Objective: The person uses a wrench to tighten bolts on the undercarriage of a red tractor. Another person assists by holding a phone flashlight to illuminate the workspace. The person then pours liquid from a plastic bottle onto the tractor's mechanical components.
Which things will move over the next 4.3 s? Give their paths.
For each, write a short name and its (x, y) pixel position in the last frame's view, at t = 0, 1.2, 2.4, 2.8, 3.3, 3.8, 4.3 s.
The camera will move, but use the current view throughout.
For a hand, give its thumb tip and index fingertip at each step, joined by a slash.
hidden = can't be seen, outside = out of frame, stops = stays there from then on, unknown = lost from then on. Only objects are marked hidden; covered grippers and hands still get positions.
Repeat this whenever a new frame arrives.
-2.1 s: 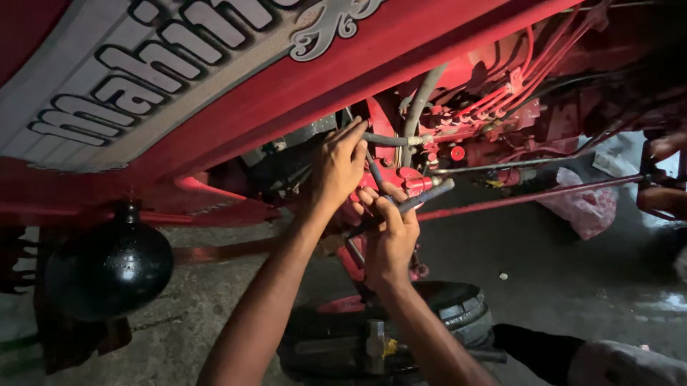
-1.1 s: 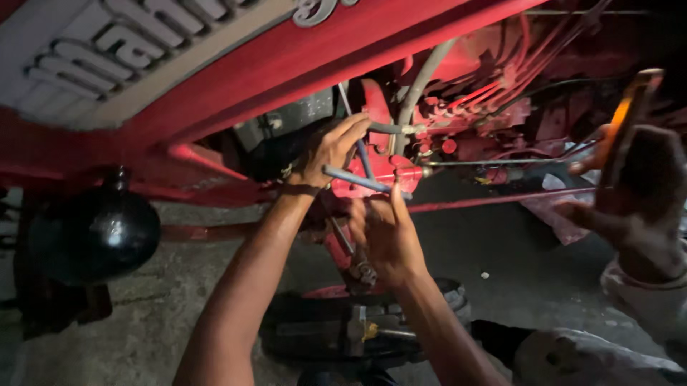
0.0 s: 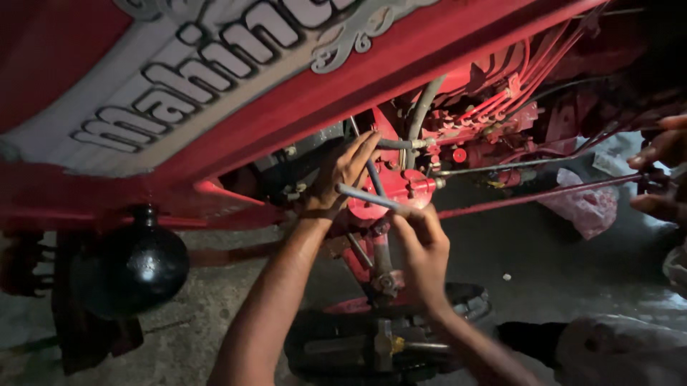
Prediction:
T-handle socket wrench: (375, 178) (387, 181) (433, 191) (439, 187) stops
left hand: (374, 156)/(375, 134) (366, 160)/(376, 128) (354, 82)/(340, 65) (357, 81)/(342, 64) (361, 80)/(345, 64) (362, 82)/(348, 68) (356, 86)/(342, 72)
right hand: (403, 206)/(406, 198) (408, 204)/(393, 203) (483, 218)/(466, 201) (491, 212)/(476, 195) (497, 213)/(480, 194) stops

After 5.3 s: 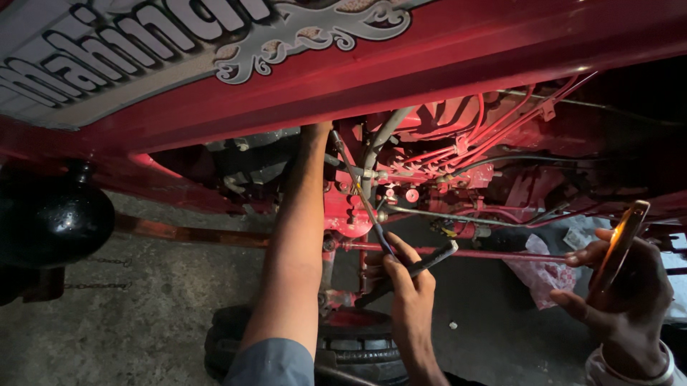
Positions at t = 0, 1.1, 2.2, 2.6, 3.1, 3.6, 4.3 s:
T-handle socket wrench: (374, 220) (379, 240) (272, 335) (232, 335) (246, 326) (297, 314) (301, 298)
small metal bolt: hidden hidden (214, 351) (205, 329) (226, 323) (247, 258) hidden
left hand: (332, 92)/(321, 77) (348, 103)/(341, 94) (215, 362)/(208, 350) (207, 339)/(203, 330) (224, 329)/(227, 322) (241, 260)/(248, 256) (269, 232)/(274, 227)
right hand: (393, 261)/(386, 237) (396, 280)/(395, 256) (262, 357)/(260, 340) (221, 350)/(223, 331) (240, 344)/(240, 332) (295, 338)/(293, 321) (317, 341)/(314, 324)

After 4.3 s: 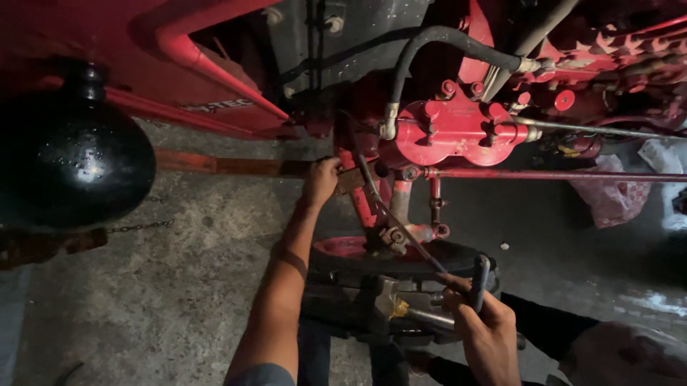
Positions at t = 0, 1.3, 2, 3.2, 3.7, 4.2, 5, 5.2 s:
T-handle socket wrench: (421, 250) (657, 131) (659, 56) (458, 73) (424, 69) (371, 95) (394, 187) (410, 213)
left hand: (333, 166)/(340, 160) outside outside (416, 17)/(411, 6) (381, 139)/(394, 83) (366, 133)/(355, 128) (387, 216)/(386, 215) (397, 231)/(395, 222)
right hand: (457, 303)/(444, 281) (686, 226)/(669, 190) (677, 145)/(666, 105) (491, 81)/(493, 39) (418, 69)/(419, 34) (487, 21)/(476, 38) (520, 165)/(498, 167) (521, 183)/(502, 182)

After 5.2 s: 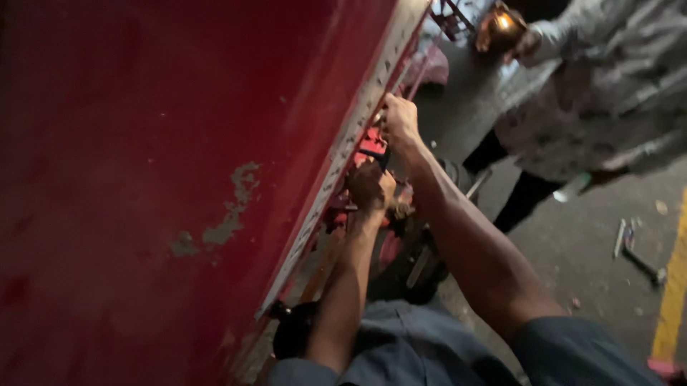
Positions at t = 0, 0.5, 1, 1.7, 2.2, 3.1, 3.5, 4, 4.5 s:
T-handle socket wrench: (375, 157) (383, 154) (379, 151) (384, 160) (379, 138) (340, 143) (321, 146) (292, 130) (315, 122)
left hand: (380, 167)/(376, 166) (393, 166)/(388, 167) (391, 155)/(391, 153) (389, 149)/(385, 149) (385, 139)/(382, 133) (400, 140)/(399, 135) (375, 152)/(372, 146) (307, 186)/(311, 172) (311, 157)/(314, 153)
right hand: (385, 98)/(380, 107) (410, 98)/(401, 112) (403, 94)/(396, 108) (400, 93)/(394, 106) (393, 86)/(386, 102) (351, 105)/(349, 106) (319, 166)/(315, 130) (318, 160)/(309, 142) (339, 118)/(334, 105)

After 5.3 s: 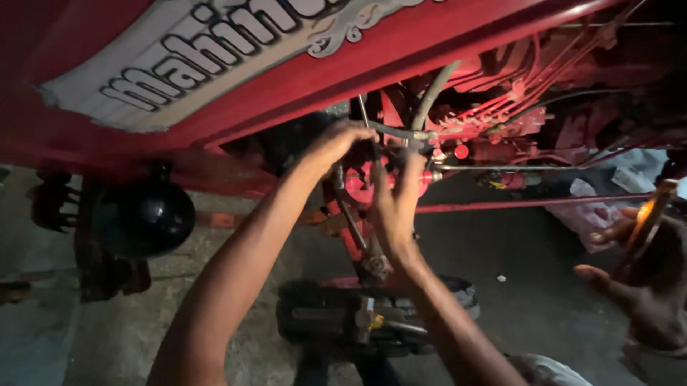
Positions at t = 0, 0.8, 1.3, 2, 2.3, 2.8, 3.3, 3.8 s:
T-handle socket wrench: (375, 150) (375, 158) (373, 154) (366, 145) (369, 143) (371, 150) (390, 170) (419, 133)
left hand: (371, 132)/(375, 138) (376, 119)/(377, 125) (374, 109)/(376, 113) (370, 117)/(382, 119) (375, 126)/(384, 131) (371, 123)/(387, 140) (370, 117)/(373, 121) (369, 59)/(360, 43)
right hand: (375, 162)/(389, 139) (358, 203)/(349, 186) (382, 185)/(351, 185) (388, 171)/(353, 168) (368, 159)/(377, 147) (376, 169)/(381, 154) (399, 192)/(399, 170) (432, 164)/(425, 151)

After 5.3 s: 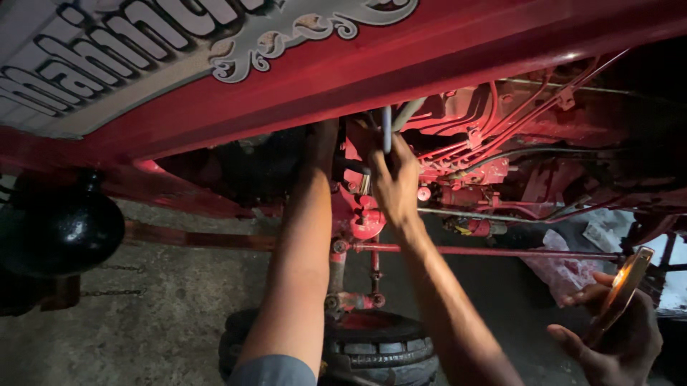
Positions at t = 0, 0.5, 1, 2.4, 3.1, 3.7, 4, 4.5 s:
T-handle socket wrench: (381, 134) (384, 128) (389, 133) (392, 132) (393, 131) (392, 136) (386, 143) (383, 243)
left hand: (339, 99)/(324, 82) (340, 99)/(327, 82) (342, 100)/(331, 83) (335, 92)/(321, 78) (337, 89)/(328, 78) (333, 89)/(321, 78) (348, 114)/(344, 102) (286, 260)/(294, 256)
right hand: (378, 151)/(375, 140) (374, 141)/(369, 122) (372, 144)/(373, 129) (376, 144)/(378, 130) (376, 141)/(377, 130) (373, 147)/(375, 137) (368, 146)/(368, 134) (390, 307)/(393, 284)

